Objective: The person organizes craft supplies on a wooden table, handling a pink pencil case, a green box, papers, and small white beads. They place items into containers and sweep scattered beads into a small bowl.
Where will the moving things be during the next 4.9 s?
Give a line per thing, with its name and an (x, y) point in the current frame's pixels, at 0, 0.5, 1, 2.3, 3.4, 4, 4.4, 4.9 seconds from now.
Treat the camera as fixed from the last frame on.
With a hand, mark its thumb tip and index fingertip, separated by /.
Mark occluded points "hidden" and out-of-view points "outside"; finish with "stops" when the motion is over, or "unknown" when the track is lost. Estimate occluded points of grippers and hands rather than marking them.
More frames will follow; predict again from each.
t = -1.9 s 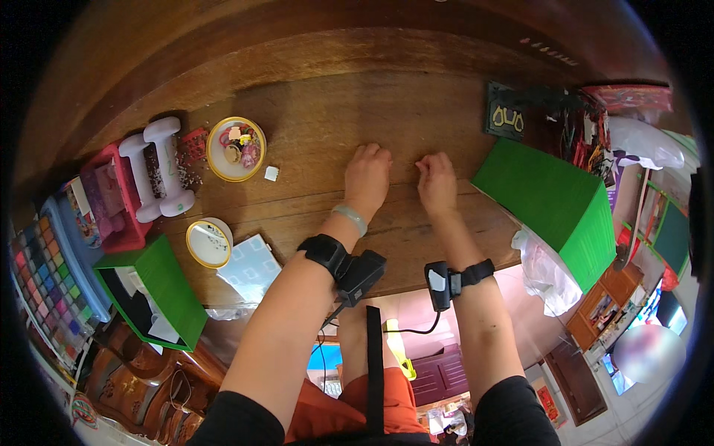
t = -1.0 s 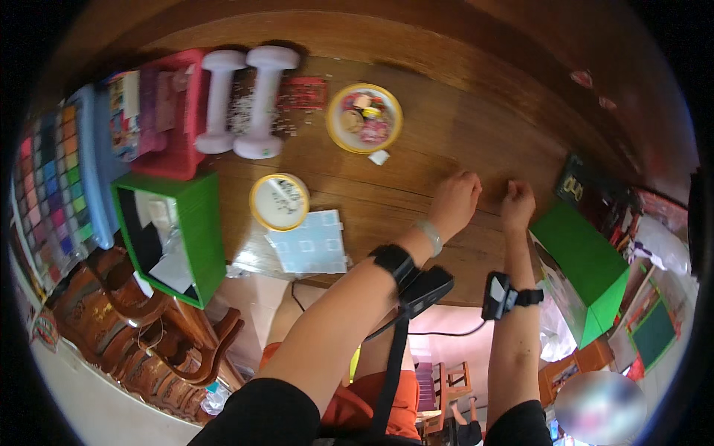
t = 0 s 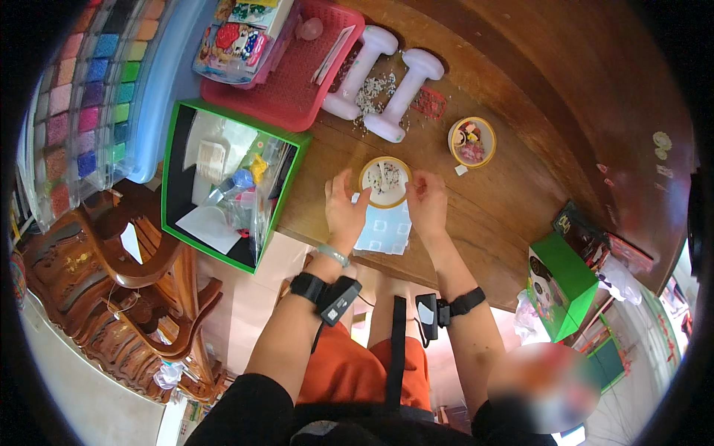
yellow-rimmed bowl with black and white beads: (385, 182) (328, 182) (314, 191) (357, 211) stops
blue patterned paper with clear sheet: (385, 229) (386, 224) (440, 235) (517, 229) stops
small white square piece: (461, 169) (461, 169) (461, 169) (453, 183) (361, 217) (362, 199) stops
left hand: (365, 192)/(352, 173) (314, 197)/(302, 180) (305, 210)/(291, 193) (337, 188)/(329, 175) (366, 158)/(365, 155) (367, 156)/(366, 148) (361, 149)/(362, 148) (328, 191)/(324, 180)
right hand: (408, 187)/(415, 175) (388, 240)/(422, 227) (443, 248)/(457, 236) (453, 188)/(455, 185) (369, 222)/(370, 215) (413, 196)/(415, 194) (421, 183)/(422, 180) (373, 152)/(380, 147)

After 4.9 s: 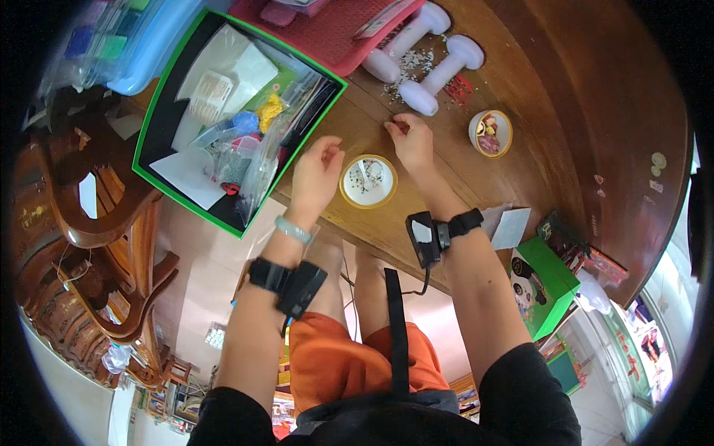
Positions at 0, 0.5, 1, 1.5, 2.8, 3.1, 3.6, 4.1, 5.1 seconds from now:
yellow-rimmed bowl with black and white beads: (368, 181) (368, 181) (368, 181) (368, 181) (378, 132) (377, 137) (364, 144) (341, 162) (337, 170)
lavender dumbbell: (406, 41) (406, 41) (406, 41) (406, 41) (406, 41) (406, 42) (407, 42) (405, 39) (506, 155)
left hand: (341, 155)/(338, 142) (315, 198)/(313, 188) (333, 186)/(331, 175) (317, 207)/(314, 199) (363, 145)/(345, 123) (359, 150)/(340, 131) (347, 158)/(329, 140) (329, 175)/(310, 159) (322, 181)/(307, 163)
right hand: (390, 126)/(397, 123) (395, 126)/(399, 125) (436, 124)/(434, 112) (418, 48)/(414, 35) (389, 127)/(387, 122) (377, 57)/(384, 46) (384, 64)/(379, 49) (417, 44)/(396, 36) (492, 146)/(493, 136)

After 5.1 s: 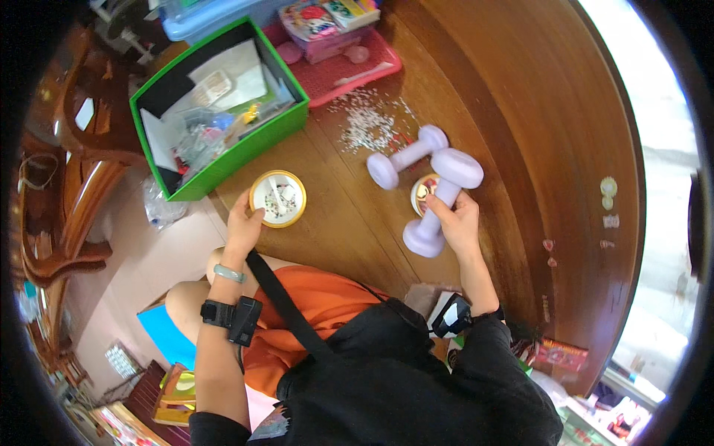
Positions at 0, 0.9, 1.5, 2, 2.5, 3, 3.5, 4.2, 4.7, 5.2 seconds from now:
yellow-rimmed bowl with black and white beads: (278, 198) (290, 193) (287, 191) (283, 186) (284, 187) (287, 188) (291, 192) (291, 194) (309, 197) (288, 192)
lavender dumbbell: (442, 203) (459, 260) (442, 224) stops
left hand: (261, 210)/(255, 189) (274, 202)/(270, 181) (269, 201)/(264, 182) (266, 194)/(264, 179) (268, 193)/(265, 180) (271, 195)/(270, 182) (274, 201)/(271, 186) (275, 201)/(273, 188) (294, 204)/(288, 187) (273, 201)/(266, 187)
right hand: (430, 198)/(433, 193) (473, 250)/(467, 258) (484, 270)/(483, 276) (484, 276)/(486, 276) (484, 279)/(489, 277) (488, 268)/(487, 273) (490, 267)/(489, 268) (487, 272)/(484, 277) (430, 205)/(433, 202) (443, 179)/(446, 168)

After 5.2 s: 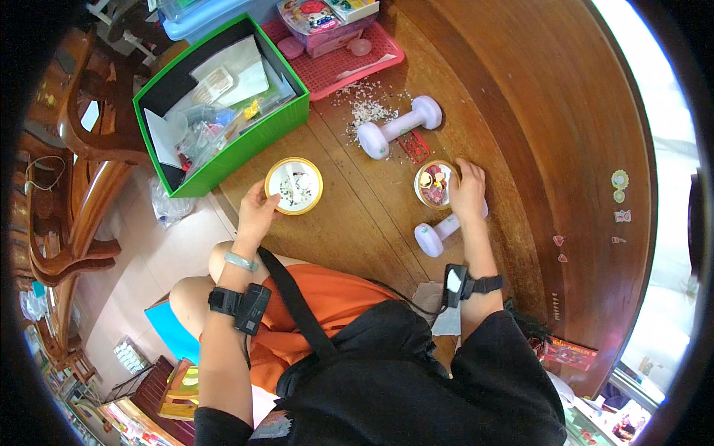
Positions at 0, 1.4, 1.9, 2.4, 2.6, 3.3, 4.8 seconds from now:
yellow-rimmed bowl with black and white beads: (293, 186) (286, 214) stops
yellow-rimmed bowl with colorful charms: (436, 185) (230, 95) (264, 83) (254, 80) stops
lavender dumbbell: (399, 126) (399, 126) (399, 126) (402, 133) (400, 130) (437, 193) (461, 234)
left hand: (278, 195)/(272, 181) (213, 114)/(214, 98) (248, 94)/(244, 87) (217, 83)/(221, 77) (225, 139)/(231, 133) (262, 176)/(267, 171) (294, 171)/(298, 168)
right hand: (450, 172)/(454, 161) (297, 72)/(301, 54) (414, 115)/(416, 111) (407, 119)/(404, 136) (398, 116)/(401, 126) (433, 180)/(435, 189) (460, 226)/(466, 241)

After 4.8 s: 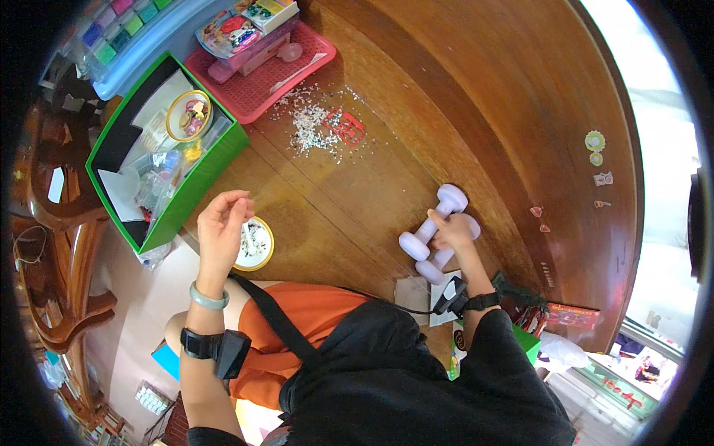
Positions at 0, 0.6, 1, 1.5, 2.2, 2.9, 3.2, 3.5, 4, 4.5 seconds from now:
yellow-rimmed bowl with black and white beads: (252, 244) (253, 240) (286, 214) (288, 206) (266, 205) (266, 205) (266, 205) (282, 198) (288, 195) (288, 206)
lavender dumbbell: (434, 222) (424, 211) stops
red translucent plastic frame: (347, 127) (347, 127) (347, 127) (341, 125) (362, 143) (337, 250) (333, 255) stops
left hand: (243, 202)/(248, 196) (231, 243)/(224, 225) (269, 222)/(258, 207) (273, 216)/(262, 203) (232, 211)/(235, 211) (213, 229)/(226, 234) (240, 220)/(237, 213) (264, 214)/(255, 198) (268, 212)/(262, 194) (267, 222)/(263, 203)
right hand: (432, 213)/(442, 226) (404, 191)/(409, 188) (405, 186)/(405, 182) (348, 140)/(355, 124) (387, 142)/(370, 146) (344, 238)/(345, 237) (372, 171)/(377, 166) (354, 149)/(363, 139) (294, 151)/(305, 100) (300, 155)/(300, 114)

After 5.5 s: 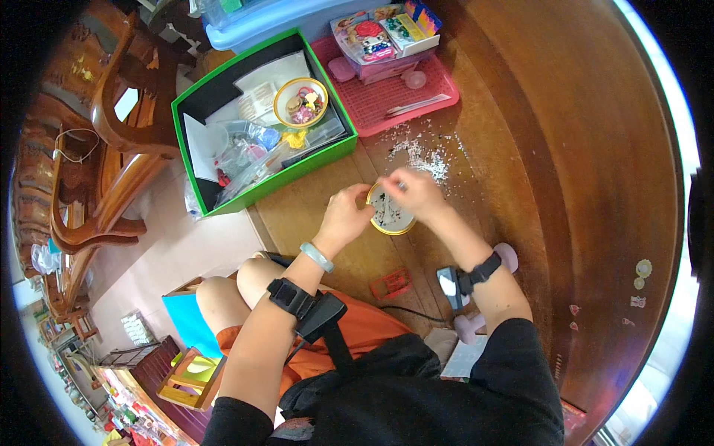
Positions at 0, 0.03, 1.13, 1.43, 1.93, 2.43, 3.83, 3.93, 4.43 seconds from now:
yellow-rimmed bowl with black and white beads: (390, 210) (392, 209) (377, 215) (379, 215) (380, 214) (387, 209) (381, 232) stops
pile of small white beads: (427, 163) (427, 163) (431, 166) (414, 153) (414, 144) (423, 153) stops
left hand: (367, 207)/(367, 189) (368, 206)/(369, 188) (351, 220)/(352, 201) (351, 221)/(353, 203) (353, 219)/(353, 200) (362, 214)/(362, 197) (345, 223)/(343, 211) (341, 223)/(341, 211) (324, 221)/(324, 215)
right hand: (385, 181)/(392, 182) (380, 189)/(387, 188) (417, 178)/(460, 160) (393, 170)/(427, 137) (408, 156)/(422, 151) (410, 158)/(416, 161) (366, 175)/(370, 143) (366, 178)/(370, 142) (355, 174)/(362, 141)

